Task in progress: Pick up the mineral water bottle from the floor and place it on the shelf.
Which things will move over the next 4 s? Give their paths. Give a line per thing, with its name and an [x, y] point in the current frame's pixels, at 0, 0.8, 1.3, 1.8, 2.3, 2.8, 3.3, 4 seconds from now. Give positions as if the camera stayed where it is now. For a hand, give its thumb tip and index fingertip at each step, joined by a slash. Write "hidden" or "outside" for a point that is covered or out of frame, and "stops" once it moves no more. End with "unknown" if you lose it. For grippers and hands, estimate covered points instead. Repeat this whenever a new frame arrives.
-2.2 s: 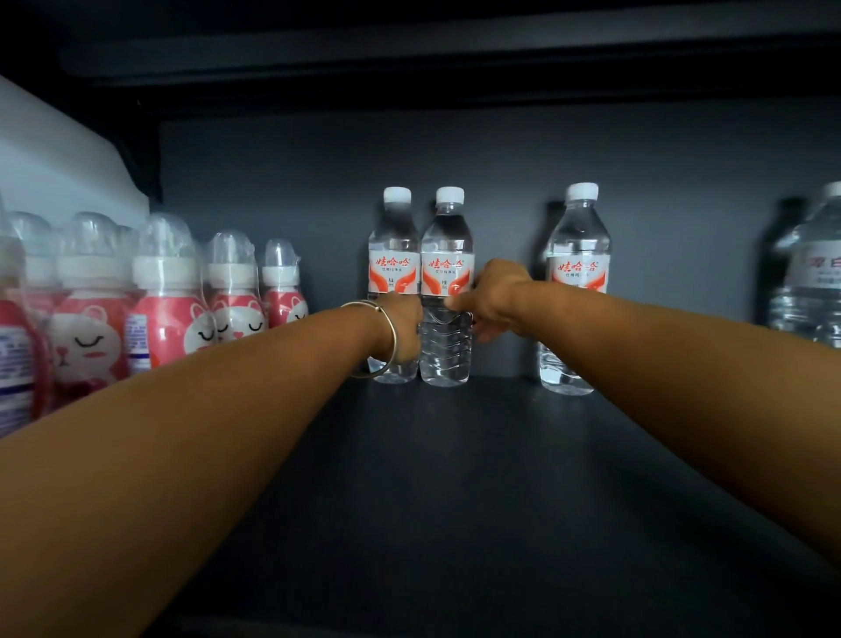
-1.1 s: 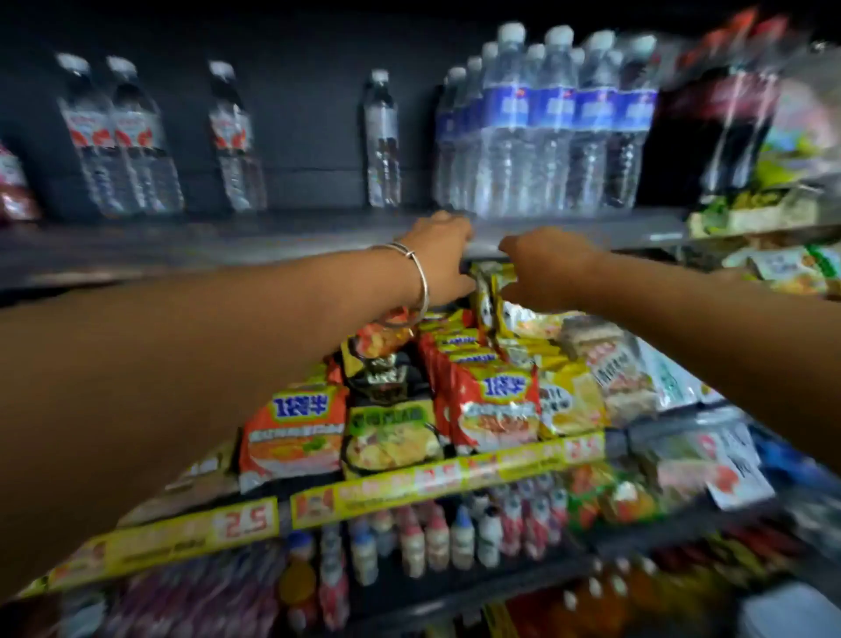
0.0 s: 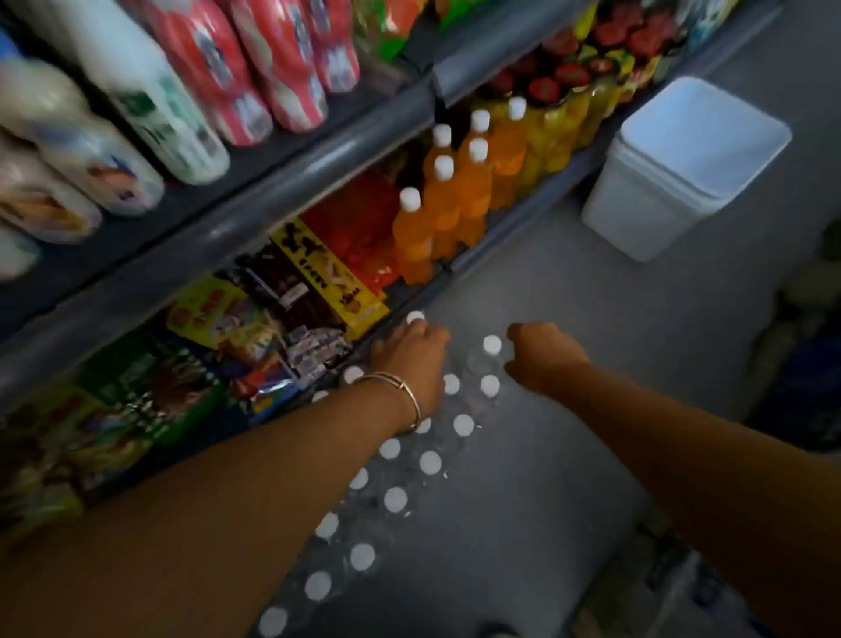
red-and-white label water bottle: [488, 355] [481, 357] [488, 268] hidden hidden hidden hidden hidden
left hand: [438, 371]/[442, 336] [462, 373]/[454, 346] [455, 320]/[438, 264] unknown
right hand: [514, 358]/[513, 336] [470, 368]/[481, 340] [469, 268]/[480, 233] unknown

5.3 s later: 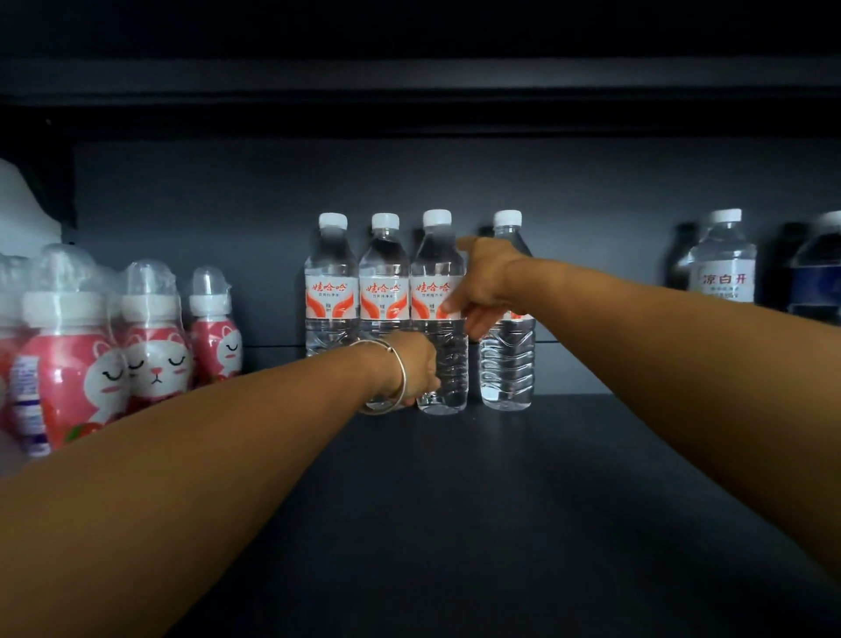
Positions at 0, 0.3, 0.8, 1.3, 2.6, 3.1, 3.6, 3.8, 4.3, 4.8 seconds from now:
left hand: [438, 383]/[432, 388] [446, 392]/[452, 380] [448, 399]/[456, 376] [450, 406]/[456, 380] unknown
right hand: [443, 314]/[455, 261] [450, 323]/[463, 298] [485, 309]/[519, 303] [489, 319]/[510, 314] unknown

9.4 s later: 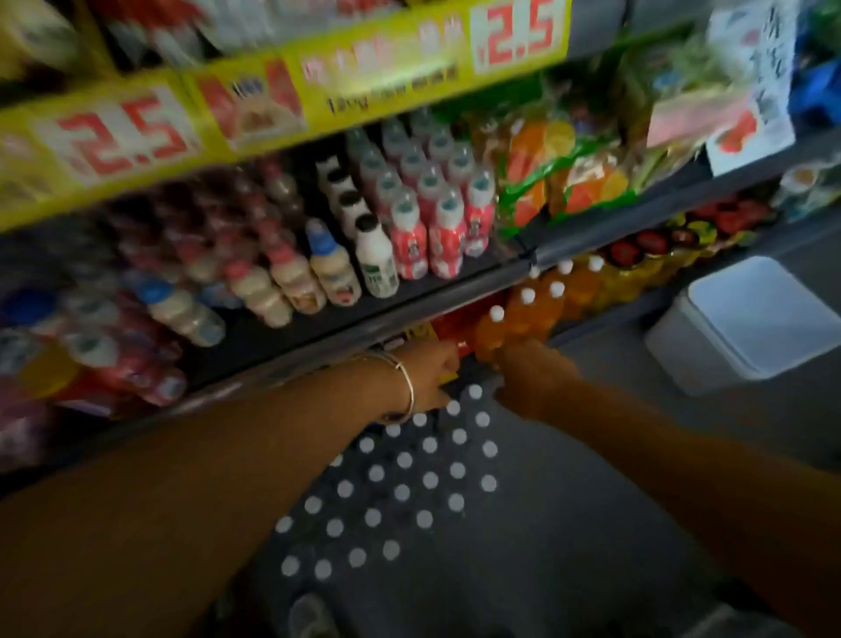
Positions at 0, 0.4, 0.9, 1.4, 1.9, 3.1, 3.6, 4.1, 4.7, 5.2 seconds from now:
white-label water bottle: [488, 456] [488, 456] [481, 457] [504, 440] [508, 377] hidden hidden hidden hidden hidden
left hand: [447, 397]/[452, 367] [457, 455]/[461, 433] [459, 455]/[459, 434] [467, 450]/[468, 421] [404, 388]/[407, 314] unknown
right hand: [498, 381]/[495, 367] [479, 460]/[493, 441] [474, 464]/[486, 440] [487, 442]/[499, 420] [424, 291]/[434, 249] unknown

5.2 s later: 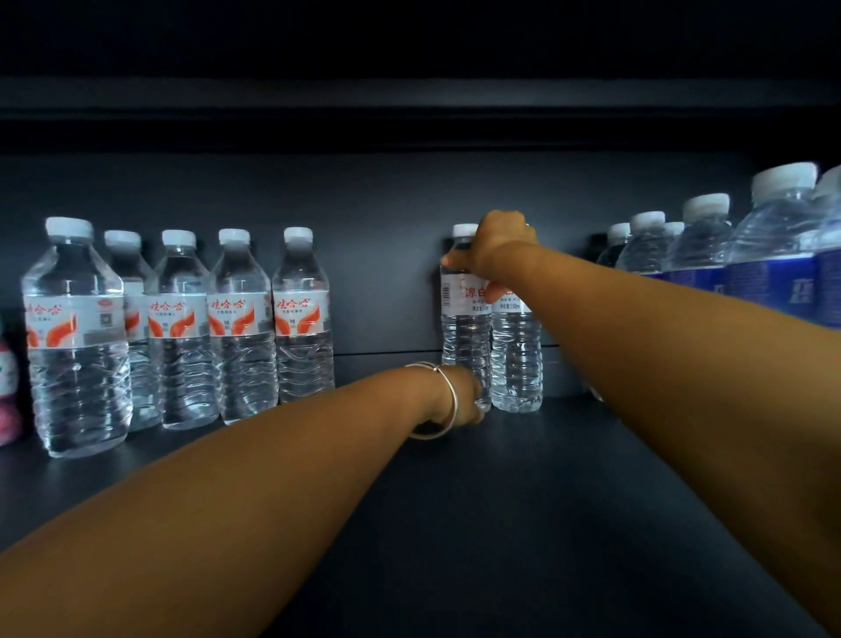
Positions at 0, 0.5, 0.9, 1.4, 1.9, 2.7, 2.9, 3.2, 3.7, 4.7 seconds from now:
left hand: [484, 406]/[478, 383] [486, 414]/[486, 394] [595, 445]/[580, 424] unknown
right hand: [438, 261]/[469, 255] [494, 297]/[500, 290] [656, 387]/[621, 374] unknown

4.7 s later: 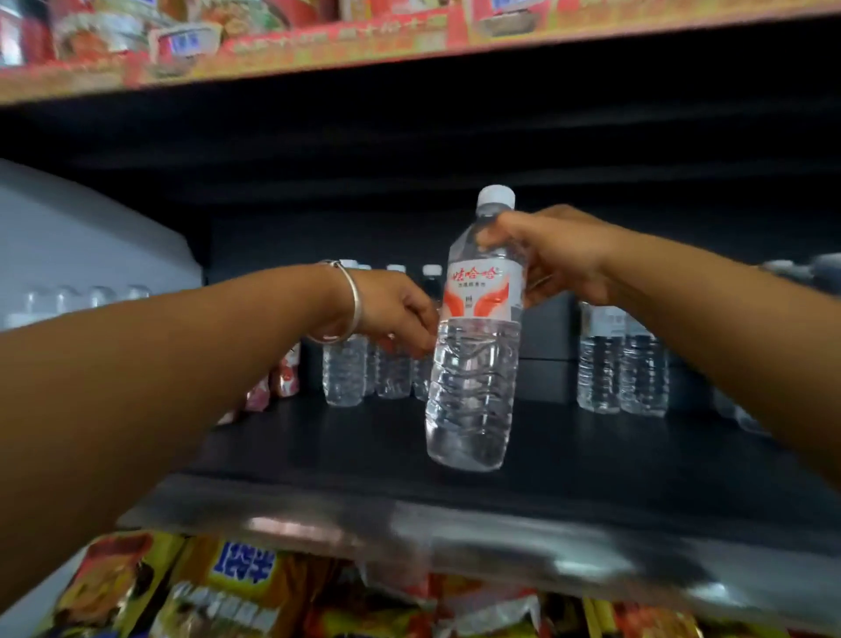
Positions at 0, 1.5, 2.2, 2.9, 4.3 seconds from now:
red-and-white label water bottle: [477, 332] [371, 338] [500, 412] hidden hidden
left hand: [430, 350]/[439, 347] [376, 393]/[377, 391] outside outside unknown
right hand: [476, 241]/[477, 256] [381, 292]/[398, 295] outside outside unknown

